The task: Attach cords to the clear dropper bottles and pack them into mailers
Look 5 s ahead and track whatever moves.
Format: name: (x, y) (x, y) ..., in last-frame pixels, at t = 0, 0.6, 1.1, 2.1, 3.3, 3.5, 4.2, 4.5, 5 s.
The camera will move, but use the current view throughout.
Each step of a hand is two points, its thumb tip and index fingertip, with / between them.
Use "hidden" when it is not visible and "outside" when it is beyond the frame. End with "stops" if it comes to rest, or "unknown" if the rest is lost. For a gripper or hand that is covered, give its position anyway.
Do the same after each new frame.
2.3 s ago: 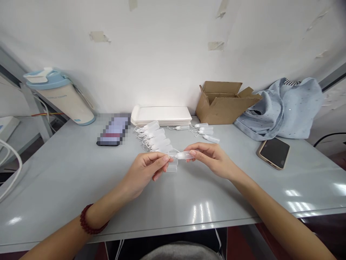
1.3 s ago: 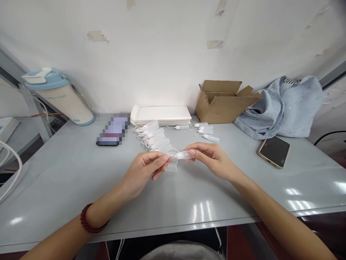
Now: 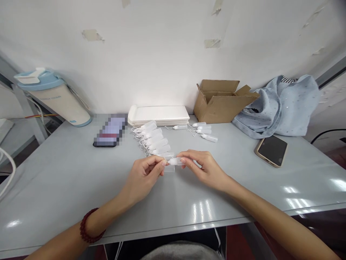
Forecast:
clear dropper bottle with white cord: (176, 161) (170, 161) (168, 164) stops
clear dropper bottle with white cord: (210, 138) (211, 137) (211, 137) (210, 140) (183, 154) (184, 154) (181, 156) (181, 158) (179, 160)
left hand: (166, 163)/(163, 174) (158, 161)/(151, 172) (155, 161)/(146, 173) (161, 155)/(156, 167) (165, 157)/(162, 171) (165, 158)/(163, 171) (163, 157)/(162, 170) (164, 158)/(163, 170) (165, 160)/(162, 173)
right hand: (183, 159)/(174, 161) (193, 144)/(190, 146) (212, 139)/(211, 136) (202, 140)/(202, 142) (190, 157)/(186, 152) (189, 158)/(186, 152) (187, 161)/(184, 156) (187, 162)/(182, 157) (185, 163)/(180, 158)

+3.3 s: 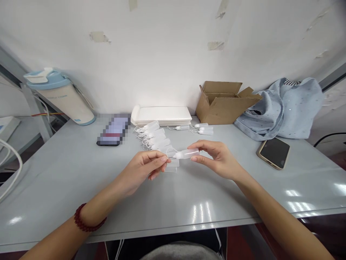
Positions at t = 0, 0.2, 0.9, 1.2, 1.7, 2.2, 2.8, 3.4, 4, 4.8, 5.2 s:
clear dropper bottle with white cord: (187, 154) (187, 154) (184, 156) (184, 157) (182, 160) (181, 160) (168, 148) (165, 151) (169, 151) stops
clear dropper bottle with white cord: (206, 131) (206, 131) (206, 131) (206, 131) (206, 131) (206, 131) (206, 131) (205, 132) (206, 132) (202, 135) (188, 153)
left hand: (168, 157)/(165, 170) (168, 158)/(165, 170) (166, 156)/(164, 169) (166, 157)/(165, 170) (168, 159)/(165, 172) (167, 159)/(164, 172) (156, 148)/(153, 159) (154, 152)/(152, 158) (150, 143)/(145, 155) (153, 146)/(149, 157) (165, 158)/(166, 150)
right hand: (192, 158)/(188, 152) (192, 158)/(188, 152) (190, 161)/(186, 156) (189, 161)/(185, 156) (188, 163)/(183, 158) (187, 163)/(181, 158) (201, 138)/(198, 136) (207, 137)/(204, 133) (207, 139)/(204, 136) (200, 137)/(199, 137) (192, 150)/(182, 154)

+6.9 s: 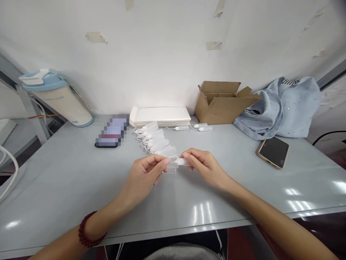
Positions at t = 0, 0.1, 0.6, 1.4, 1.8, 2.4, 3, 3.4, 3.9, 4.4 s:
clear dropper bottle with white cord: (184, 162) (184, 162) (183, 165) (178, 157) (172, 157) (171, 158) (171, 158) (171, 158) (171, 158) hidden
clear dropper bottle with white cord: (205, 129) (205, 129) (205, 129) (205, 129) (205, 129) (205, 129) (206, 130) (205, 137) (194, 147) (189, 168)
left hand: (168, 160)/(167, 169) (169, 161)/(167, 170) (169, 165)/(168, 174) (164, 159)/(163, 166) (159, 158)/(158, 165) (153, 152)/(153, 153) (150, 149)/(150, 149) (152, 150)/(153, 151) (161, 157)/(163, 156) (166, 159)/(167, 163)
right hand: (185, 154)/(185, 166) (185, 155)/(188, 168) (184, 158)/(183, 169) (182, 159)/(179, 155) (184, 158)/(182, 159) (189, 151)/(186, 153) (207, 135)/(202, 129) (203, 138)/(199, 136) (193, 147)/(188, 145) (184, 164)/(177, 164)

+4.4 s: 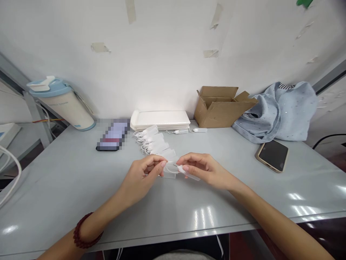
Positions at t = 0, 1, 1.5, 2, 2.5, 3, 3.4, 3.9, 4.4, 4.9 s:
clear dropper bottle with white cord: (188, 172) (184, 173) (184, 173) (183, 174) (183, 176) (187, 166) (182, 171) (184, 170) (165, 149) (167, 151)
left hand: (166, 162)/(167, 167) (171, 168)/(173, 174) (170, 169)/(172, 175) (172, 171)/(171, 180) (173, 174)/(172, 183) (163, 163)/(167, 166) (170, 169)/(169, 179) (169, 169)/(168, 178) (154, 150)/(150, 159) (152, 147)/(148, 157)
right hand: (183, 168)/(177, 167) (182, 170)/(175, 169) (181, 171)/(175, 171) (179, 173)/(176, 175) (177, 175)/(176, 178) (184, 165)/(181, 165) (179, 172)/(176, 171) (181, 169)/(178, 168) (202, 138)/(199, 131) (202, 139)/(198, 130)

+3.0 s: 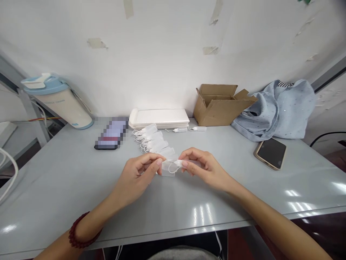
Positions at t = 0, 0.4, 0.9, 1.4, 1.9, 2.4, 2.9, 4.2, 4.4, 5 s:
clear dropper bottle with white cord: (185, 164) (181, 169) (183, 168) (163, 147) stops
clear dropper bottle with white cord: (200, 129) (200, 129) (200, 129) (200, 129) (199, 129) (199, 134) (183, 153) (181, 159) (180, 160) (179, 162)
left hand: (162, 161)/(166, 165) (169, 167)/(168, 177) (168, 167)/(167, 176) (153, 148)/(149, 158) (150, 145)/(147, 155) (151, 146)/(150, 152) (158, 156)/(159, 151) (163, 161)/(166, 165) (164, 163)/(166, 169) (165, 165)/(167, 172)
right hand: (182, 163)/(180, 163) (178, 170)/(175, 169) (180, 167)/(177, 166) (201, 136)/(199, 129) (201, 137)/(197, 128) (199, 136)/(196, 133) (188, 152)/(180, 152) (185, 158)/(178, 157) (185, 161)/(176, 159) (184, 164)/(176, 160)

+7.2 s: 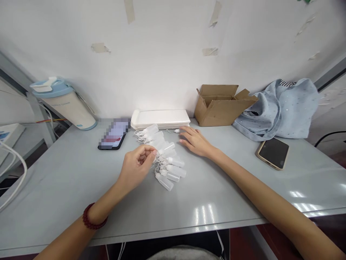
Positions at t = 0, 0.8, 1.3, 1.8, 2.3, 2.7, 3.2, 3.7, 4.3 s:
clear dropper bottle with white cord: (181, 131) (192, 140) (182, 155) (182, 155) (178, 161) (177, 161) (176, 163) (176, 165) (175, 158)
left hand: (156, 153)/(155, 156) (156, 153)/(156, 156) (155, 151)/(159, 162) (162, 157)/(160, 167) (163, 155)/(161, 169) (164, 157)/(162, 169) (164, 160)/(163, 172) (165, 161)/(163, 174) (160, 154)/(157, 166)
right hand: (180, 141)/(178, 137) (190, 141)/(189, 137) (182, 158)/(178, 154) (183, 157)/(178, 156) (179, 164)/(174, 161) (179, 166)/(174, 163) (178, 168)/(174, 169) (177, 169)/(173, 172) (177, 166)/(174, 157)

